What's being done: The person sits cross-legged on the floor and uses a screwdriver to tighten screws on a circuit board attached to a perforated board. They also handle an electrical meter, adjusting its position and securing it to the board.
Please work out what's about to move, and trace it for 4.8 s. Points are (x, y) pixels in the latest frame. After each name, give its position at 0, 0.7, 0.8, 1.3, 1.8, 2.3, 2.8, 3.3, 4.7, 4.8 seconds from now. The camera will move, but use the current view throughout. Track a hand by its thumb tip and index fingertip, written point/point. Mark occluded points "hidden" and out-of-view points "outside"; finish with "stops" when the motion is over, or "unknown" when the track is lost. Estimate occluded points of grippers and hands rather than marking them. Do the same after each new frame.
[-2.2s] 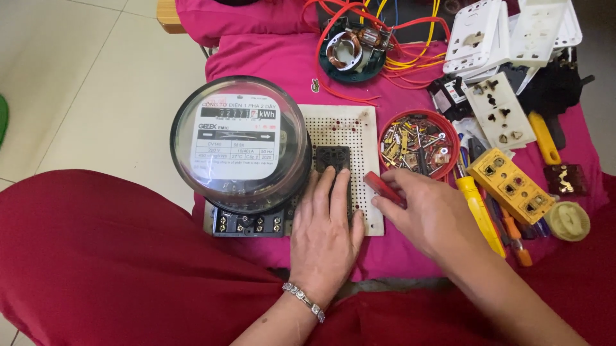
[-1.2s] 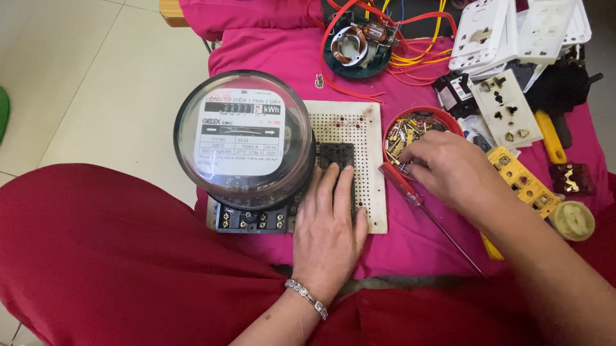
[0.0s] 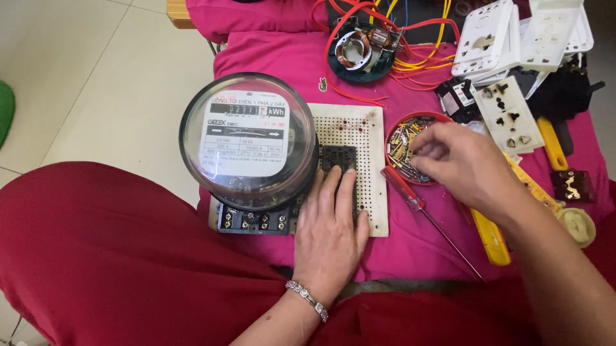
small metal screw: (411, 157) (357, 132) (351, 134) (328, 147) hidden hidden hidden hidden hidden hidden
right hand: (418, 164)/(414, 154) (366, 142)/(359, 129) (362, 138)/(355, 134) (340, 147)/(332, 146) (338, 145)/(340, 141) (332, 143)/(342, 138) (336, 133)/(345, 135) (330, 137)/(338, 137) stops

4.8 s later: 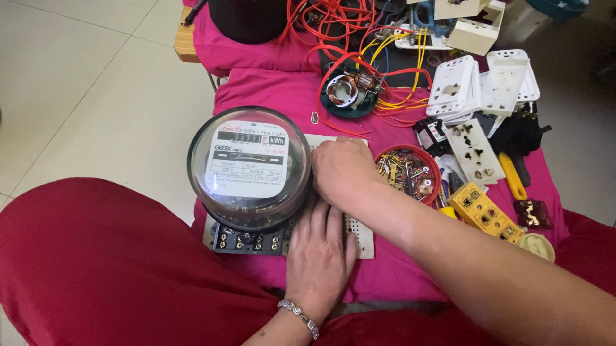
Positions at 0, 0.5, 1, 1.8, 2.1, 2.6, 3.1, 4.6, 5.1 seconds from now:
red-handled screwdriver: (394, 229) (394, 229) (396, 218) (370, 91) (366, 90) (340, 103) (338, 110) (340, 104) (341, 109)
left hand: (351, 239)/(336, 201) (352, 238)/(337, 196) (352, 237)/(337, 197) (352, 237)/(337, 197) (353, 239)/(338, 197) (352, 238)/(338, 197) (352, 238)/(337, 197) (349, 187)/(312, 162) (327, 165)/(338, 160)
right hand: (319, 167)/(328, 169) (389, 194)/(398, 195) (401, 231)/(399, 223) (363, 100)/(370, 77) (359, 101)/(363, 80) (335, 118)/(331, 97) (334, 124)/(329, 102) (329, 123)/(336, 100) (328, 129)/(329, 104)

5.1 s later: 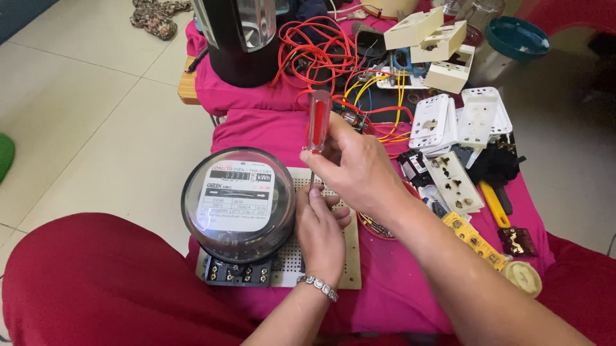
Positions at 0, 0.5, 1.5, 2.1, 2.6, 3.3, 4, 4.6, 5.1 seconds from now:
red-handled screwdriver: (316, 142) (322, 143) (308, 163) (304, 141) (299, 150) (295, 146) (293, 173) (319, 138) (368, 182)
left hand: (315, 191)/(326, 187) (316, 193)/(326, 189) (346, 268)/(320, 220) (345, 268)/(321, 218) (345, 269)/(323, 219) (344, 268)/(322, 220) (345, 268)/(323, 219) (344, 266)/(321, 216) (339, 266)/(317, 218)
right hand: (310, 158)/(311, 137) (289, 111)/(269, 91) (299, 92)/(287, 113) (272, 78)/(254, 55) (287, 93)/(259, 82) (253, 97)/(224, 85) (251, 103)/(247, 112) (296, 75)/(298, 96) (356, 189)/(355, 195)

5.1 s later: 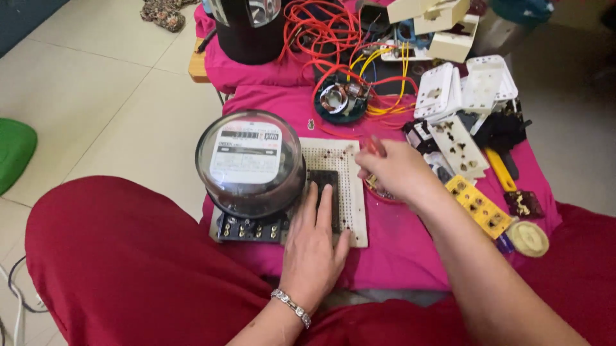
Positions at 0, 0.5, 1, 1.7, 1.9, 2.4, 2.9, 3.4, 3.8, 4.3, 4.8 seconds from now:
red-handled screwdriver: (373, 152) (375, 183) (375, 188) (397, 162) (395, 153) (375, 157) (376, 158) (373, 175) (380, 209) (376, 225) (379, 250)
electric meter on perforated board: (275, 183) (275, 183) (275, 183) (275, 183) (275, 183) (275, 183) (275, 184) (265, 199) (272, 197) (291, 172) (287, 168)
red dish of screws: (389, 181) (389, 181) (389, 181) (393, 142) (389, 130) (382, 133) stops
left hand: (346, 234)/(324, 188) (246, 207)/(227, 198) (253, 206)/(221, 194) (230, 197)/(220, 190) (229, 198)/(219, 190) (209, 186)/(216, 184) (198, 179)/(212, 181) (170, 180)/(196, 184) (172, 156)/(210, 169) (216, 95)/(240, 128) (216, 92)/(240, 124)
right hand: (362, 159)/(361, 166) (370, 196)/(374, 193) (368, 203)/(374, 196) (388, 172)/(396, 170) (389, 165)/(395, 160) (363, 174)/(369, 173) (355, 170)/(363, 166) (348, 189)/(354, 182) (350, 219)/(356, 208) (353, 232)/(354, 233) (356, 237)/(351, 240)

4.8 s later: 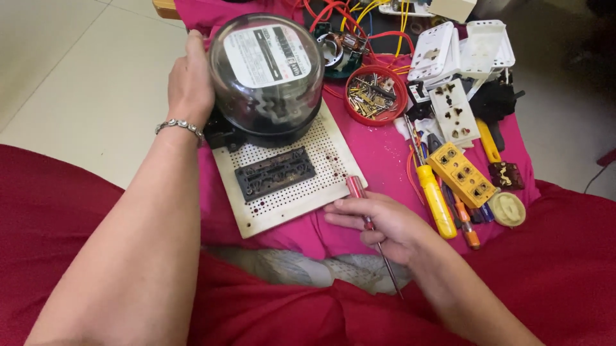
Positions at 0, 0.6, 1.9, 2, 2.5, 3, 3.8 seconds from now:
red-handled screwdriver: (366, 217) (372, 210) (348, 138) (366, 138) (389, 149) (250, 84) (231, 97)
left hand: (192, 33)/(221, 76) (310, 239)/(309, 234) (305, 202)/(305, 198) (305, 199)/(305, 192) (331, 206)/(332, 201) (249, 169)/(249, 156) (246, 170)/(243, 153)
right hand: (342, 204)/(337, 207) (350, 193)/(338, 199) (347, 102)/(329, 118) (364, 114)/(356, 114) (407, 115)/(395, 115) (268, 102)/(258, 81) (228, 120)/(216, 104)

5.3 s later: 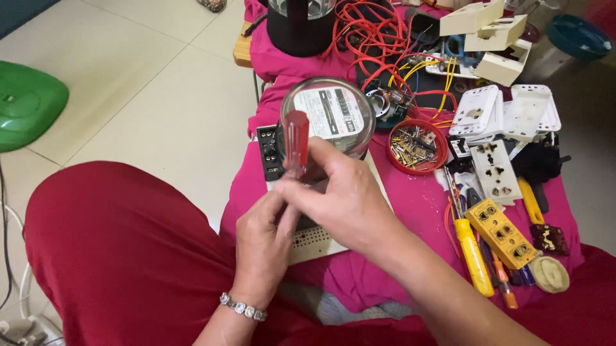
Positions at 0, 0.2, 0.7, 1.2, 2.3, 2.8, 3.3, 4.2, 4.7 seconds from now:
red-handled screwdriver: (295, 165) (305, 184) (300, 191) (295, 189) hidden hidden hidden (316, 161) (321, 174)
left hand: (297, 208)/(297, 191) (307, 208)/(308, 199) (307, 211)/(311, 202) (304, 208)/(310, 201) (308, 201)/(313, 192) (306, 203)/(308, 183) (310, 203)/(312, 203) (315, 200)/(321, 188) (318, 202)/(325, 178)
right hand: (285, 188)/(285, 169) (273, 160)/(263, 89) (295, 128)/(305, 160) (259, 110)/(271, 167) (271, 114)/(269, 180) (273, 112)/(277, 150) (268, 124)/(243, 126) (308, 181)/(299, 163) (307, 102)/(274, 101)

